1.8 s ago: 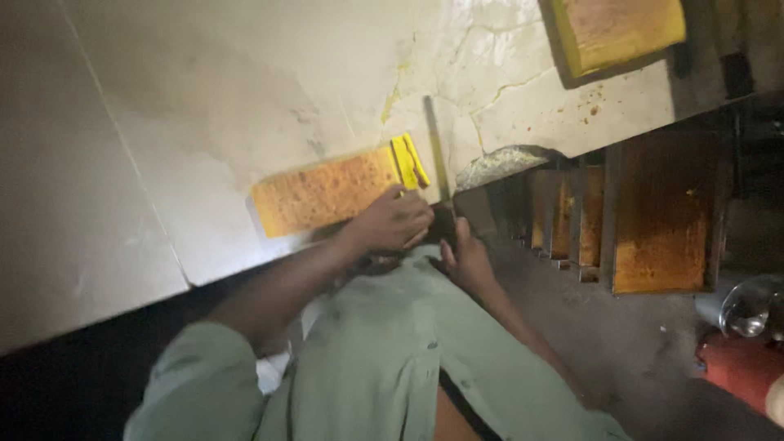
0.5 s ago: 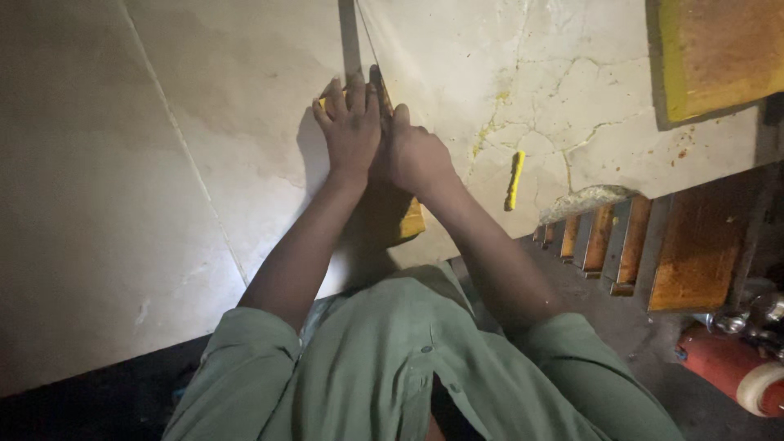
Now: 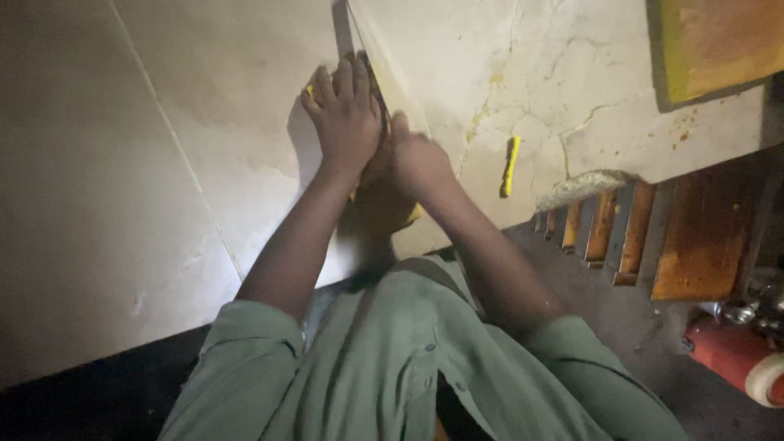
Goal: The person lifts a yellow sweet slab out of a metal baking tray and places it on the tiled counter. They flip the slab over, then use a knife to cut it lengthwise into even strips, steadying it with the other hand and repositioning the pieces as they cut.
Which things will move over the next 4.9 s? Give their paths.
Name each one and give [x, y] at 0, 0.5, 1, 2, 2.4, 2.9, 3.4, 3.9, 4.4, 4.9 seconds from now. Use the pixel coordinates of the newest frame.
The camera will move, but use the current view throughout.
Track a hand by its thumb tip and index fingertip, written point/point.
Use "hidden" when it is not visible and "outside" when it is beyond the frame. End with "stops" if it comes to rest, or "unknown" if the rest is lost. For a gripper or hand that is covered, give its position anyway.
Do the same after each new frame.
long knife: [370, 67] [376, 88] [383, 108] [423, 165] [464, 220] outside [500, 83] [495, 185] [465, 132] [469, 174]
yellow sweet slab strip with browned top: [363, 149] [357, 142] [359, 140] [362, 141] [249, 34] [239, 22] [384, 162] [414, 205] [407, 210] [410, 210]
left hand: [375, 96]/[355, 56] [370, 170]/[374, 131] [392, 183]/[378, 148] [409, 208]/[406, 172] [289, 133]/[278, 110] outside [422, 150]/[401, 109] [453, 228]/[455, 166] [473, 186]/[466, 151] [473, 194]/[460, 157]
right hand: [394, 154]/[404, 131] [394, 172]/[405, 147] [399, 192]/[413, 172] [445, 231]/[449, 213] [522, 242]/[525, 231] outside [521, 156]/[519, 150] [516, 259]/[518, 235] [487, 212]/[490, 190] [497, 258]/[498, 221]

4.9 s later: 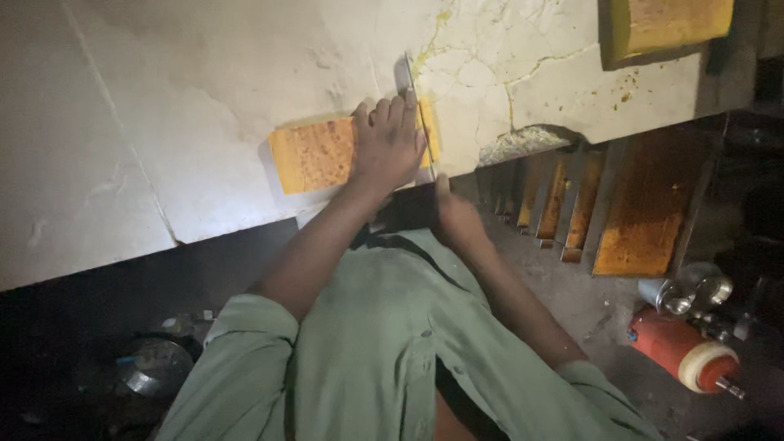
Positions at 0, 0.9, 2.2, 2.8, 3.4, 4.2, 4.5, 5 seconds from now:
long knife: [421, 123] [401, 69] [402, 95] [399, 116] [403, 148] [385, 95] [400, 164] [362, 79]
left hand: [420, 136]/[408, 94] [408, 129]/[393, 80] [399, 130]/[382, 87] [397, 133]/[378, 91] [391, 137]/[373, 96] [382, 134]/[364, 92] [379, 137]/[364, 102] [373, 131]/[354, 92]
right hand: [445, 213]/[448, 174] [418, 174]/[431, 141] [419, 195]/[431, 155] [412, 222]/[429, 175] [416, 241]/[431, 199] [401, 199]/[414, 155] [414, 260]/[424, 215] [383, 191]/[398, 142]

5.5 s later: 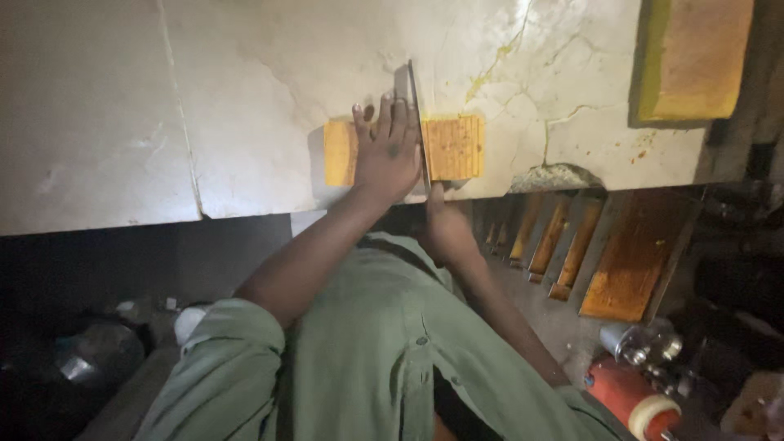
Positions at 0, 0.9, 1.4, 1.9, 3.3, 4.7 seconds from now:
long knife: [420, 129] [406, 93] [408, 116] [405, 162] [391, 120] [380, 132]
left hand: [417, 145]/[406, 106] [407, 148]/[397, 104] [403, 149]/[395, 104] [399, 151]/[388, 108] [383, 146]/[373, 100] [374, 147]/[363, 101]
right hand: [423, 229]/[441, 194] [409, 199]/[422, 159] [405, 214]/[421, 175] [413, 253]/[423, 218] [395, 219]/[414, 182] [389, 228]/[398, 200]

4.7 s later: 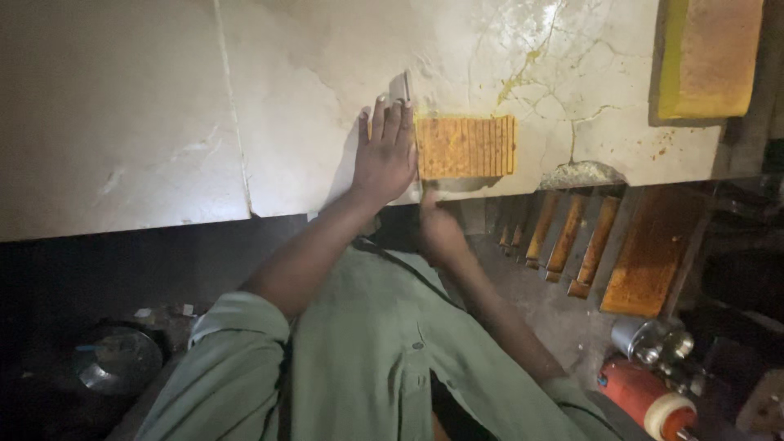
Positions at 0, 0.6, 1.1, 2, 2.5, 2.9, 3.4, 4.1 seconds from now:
long knife: [414, 135] [412, 157] [420, 191] [400, 152] [410, 193] [385, 88] [393, 143] [384, 116]
left hand: [412, 149]/[404, 105] [408, 151]/[398, 105] [402, 147]/[395, 107] [396, 150]/[387, 105] [392, 151]/[383, 106] [382, 145]/[379, 100] [384, 150]/[377, 104] [376, 149]/[364, 106]
right hand: [423, 227]/[431, 200] [421, 246]/[433, 216] [413, 266]/[426, 236] [408, 243]/[422, 216] [397, 280]/[420, 240] [384, 197]/[398, 157] [400, 238]/[407, 222] [386, 224]/[408, 190]

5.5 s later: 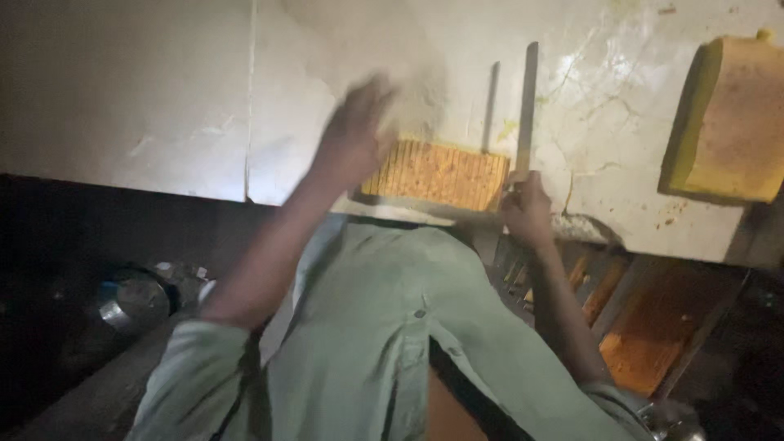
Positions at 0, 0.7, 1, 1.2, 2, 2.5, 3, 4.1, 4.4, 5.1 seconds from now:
long knife: [527, 116] outside outside outside [509, 238] [549, 313] [693, 260] [561, 177] [548, 182] [516, 150]
yellow sweet slab strip with browned top: [434, 174] outside outside hidden hidden hidden hidden hidden hidden hidden
yellow sweet slab strip with browned top: [713, 118] [713, 118] [713, 118] [713, 118] [713, 118] [713, 118] [713, 118] [475, 176] [478, 178] [436, 187]
left hand: [395, 132]/[392, 86] [159, 37]/outside outside outside [413, 231]/[414, 190] [546, 164]/[570, 139] [640, 148]/[663, 124] [493, 206]/[490, 153] [527, 214]/[552, 156] [505, 197]/[509, 166]
right hand: [508, 200]/[513, 185] [271, 31]/[289, 17] outside outside [475, 298]/[491, 287] [537, 327]/[545, 319] [636, 287]/[641, 290] [545, 242]/[544, 231] [530, 250]/[544, 236] [504, 220]/[514, 214]

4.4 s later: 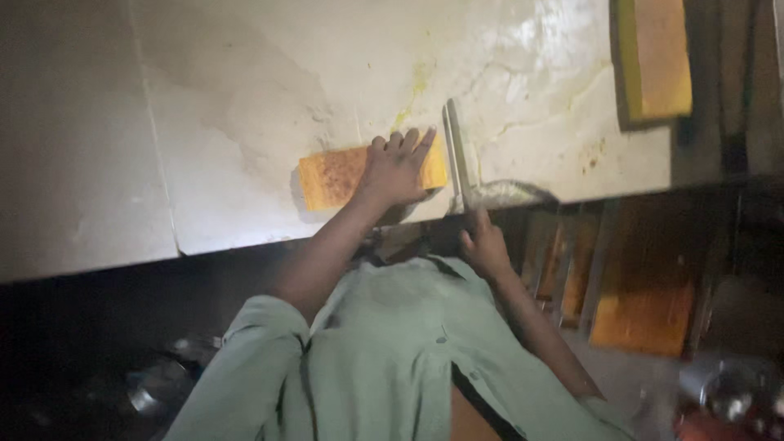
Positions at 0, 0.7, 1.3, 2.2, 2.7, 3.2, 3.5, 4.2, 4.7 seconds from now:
long knife: [458, 159] [399, 136] [433, 162] [395, 168] [398, 133] [403, 179] [380, 128] [386, 133] [392, 182]
yellow sweet slab strip with browned top: [372, 174] [332, 194] [331, 194] [335, 192] [336, 189] [344, 190] stops
left hand: [431, 195]/[432, 131] [400, 185]/[391, 152] [405, 210]/[408, 181] [396, 180]/[387, 146] [394, 177]/[382, 137] [394, 180]/[383, 147] [385, 176]/[376, 141] [382, 174]/[371, 137] [383, 181]/[371, 148]
right hand: [463, 233]/[474, 215] [410, 208]/[421, 200] [424, 242]/[437, 232] [402, 244]/[414, 224] [412, 215]/[421, 191] [411, 261]/[425, 221] [389, 218]/[401, 189] [401, 220]/[409, 191] [390, 277]/[414, 236]

